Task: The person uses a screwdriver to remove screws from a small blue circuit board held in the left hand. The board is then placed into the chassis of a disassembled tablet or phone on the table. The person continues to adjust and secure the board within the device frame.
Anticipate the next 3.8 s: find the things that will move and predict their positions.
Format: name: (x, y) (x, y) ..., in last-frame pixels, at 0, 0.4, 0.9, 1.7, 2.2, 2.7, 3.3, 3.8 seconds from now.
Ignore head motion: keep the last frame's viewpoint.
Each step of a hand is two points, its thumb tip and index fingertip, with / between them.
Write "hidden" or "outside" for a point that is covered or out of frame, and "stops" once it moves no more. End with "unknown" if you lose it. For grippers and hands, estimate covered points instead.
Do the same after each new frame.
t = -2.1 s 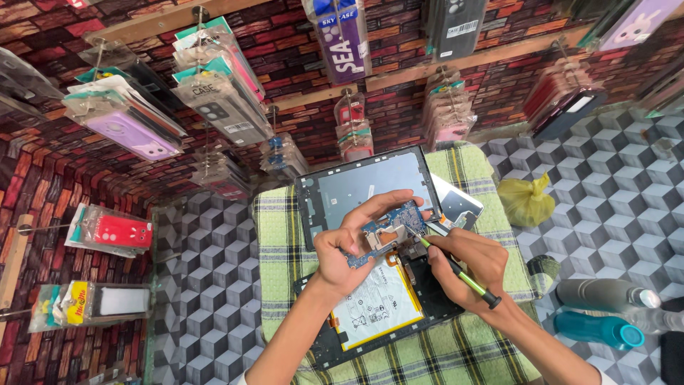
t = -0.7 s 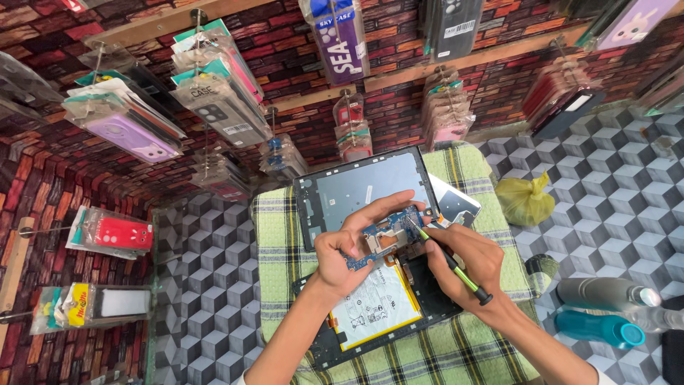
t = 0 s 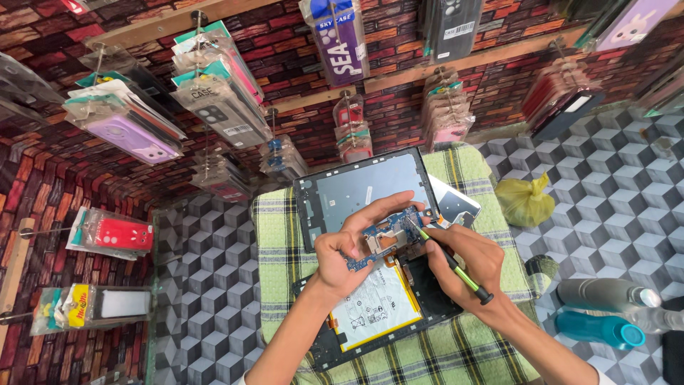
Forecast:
green and black screwdriver: (452, 263) (453, 261) (453, 260) (453, 258) (448, 269) (459, 278) (461, 283) (459, 274)
left hand: (348, 248)/(411, 195) (347, 246)/(411, 195) (343, 247)/(407, 193) (340, 243)/(395, 184) (340, 242)/(396, 186) (336, 252)/(408, 191) stops
right hand: (430, 242)/(429, 230) (432, 241)/(431, 229) (434, 240)/(431, 227) (434, 238)/(430, 226) (426, 249)/(424, 238) (438, 257)/(431, 244) (430, 255)/(431, 245) (430, 250)/(431, 243)

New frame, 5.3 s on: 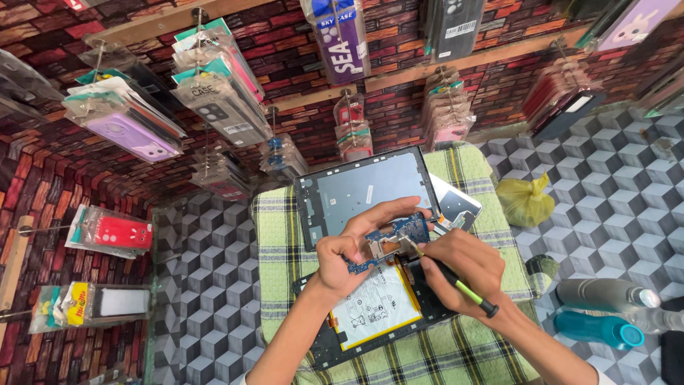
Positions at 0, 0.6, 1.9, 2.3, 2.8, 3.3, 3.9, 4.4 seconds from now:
left hand: (351, 254)/(419, 202) (351, 254)/(419, 204) (352, 254)/(416, 202) (352, 258)/(421, 207) (356, 266)/(422, 212) stops

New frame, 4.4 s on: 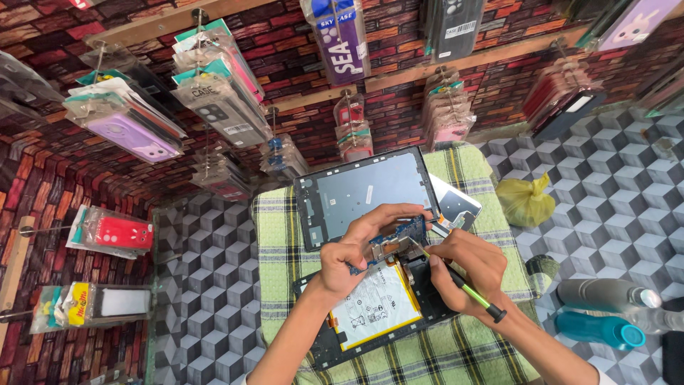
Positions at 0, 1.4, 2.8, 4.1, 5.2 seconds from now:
small blue circuit board: (392, 241) (394, 242) (396, 246) (408, 251) (422, 254)
green and black screwdriver: (456, 278) (459, 279) (463, 272) (475, 280) (403, 317)
left hand: (354, 267)/(421, 213) (356, 265)/(422, 215) (356, 266)/(424, 215) (384, 238)/(401, 207) (415, 221)/(451, 214)
right hand: (435, 255)/(433, 249) (438, 255)/(436, 252) (432, 250)/(441, 241) (438, 255)/(446, 252) (393, 316)/(381, 303)

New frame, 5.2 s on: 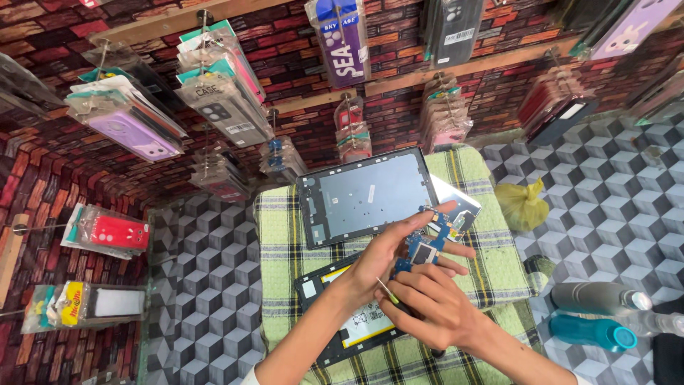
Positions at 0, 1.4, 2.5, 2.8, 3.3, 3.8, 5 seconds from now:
small blue circuit board: (424, 248) (407, 254) (403, 264) stops
green and black screwdriver: (406, 309) (450, 287) (460, 282) (460, 281) (451, 289) (443, 295) (441, 293)
left hand: (418, 215)/(451, 209) (387, 207)/(436, 207) (382, 205)/(440, 236) (384, 206)/(439, 236) (388, 213)/(432, 234) (394, 213)/(435, 238) (391, 208)/(439, 239)
right hand: (396, 309)/(385, 295) (420, 296)/(424, 267) (430, 264)/(432, 257) (429, 263)/(432, 257) (422, 267)/(423, 260) (420, 279)/(414, 263) (414, 284)/(419, 267)

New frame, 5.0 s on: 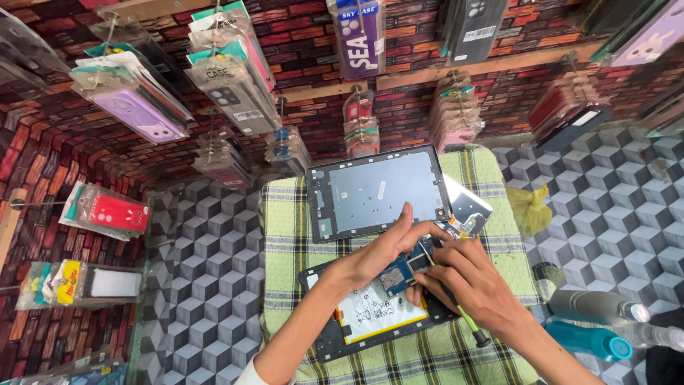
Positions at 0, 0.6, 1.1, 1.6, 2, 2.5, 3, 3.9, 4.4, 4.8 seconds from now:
left hand: (408, 207)/(453, 241) (399, 205)/(447, 245) (407, 206)/(450, 239) (403, 205)/(444, 248) (402, 206)/(440, 254) (402, 204)/(439, 252) (405, 206)/(441, 255) (403, 207)/(436, 256) (402, 206)/(440, 257) (402, 204)/(442, 255)
right hand: (424, 286)/(431, 268) (429, 283)/(429, 267) (430, 280)/(436, 263) (429, 272)/(432, 258) (425, 271)/(430, 255) (427, 273)/(430, 256) (432, 270)/(436, 260) (431, 269)/(435, 262) (422, 272)/(429, 262) (428, 271)/(434, 261)

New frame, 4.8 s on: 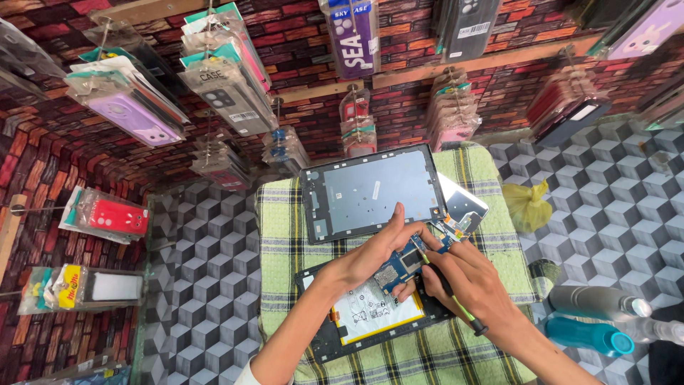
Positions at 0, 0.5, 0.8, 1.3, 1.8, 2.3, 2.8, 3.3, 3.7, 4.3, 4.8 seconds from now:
small blue circuit board: (409, 260) (408, 259) (407, 260) (408, 259) (415, 255) (414, 231) (413, 238) (416, 255) (423, 283) (431, 286) (426, 286)
green and black screwdriver: (446, 286) (442, 286) (439, 288) (442, 284) (444, 282) (450, 271) (443, 278) (447, 291) (457, 325) (462, 330) (463, 319)
left hand: (395, 203)/(438, 253) (391, 202)/(437, 254) (390, 201)/(437, 255) (387, 200)/(440, 244) (414, 257)/(434, 228) (422, 246)/(431, 223) (421, 250)/(421, 237) (422, 267)/(415, 269) (425, 300)/(413, 280) (435, 317)/(434, 255) (428, 336)/(418, 263)
right hand: (424, 270)/(429, 260) (421, 270)/(426, 259) (417, 272)/(422, 260) (422, 269)/(424, 256) (427, 266)/(431, 248) (433, 251)/(439, 234) (429, 256)/(434, 239) (433, 266)/(435, 251) (443, 295)/(443, 282) stops

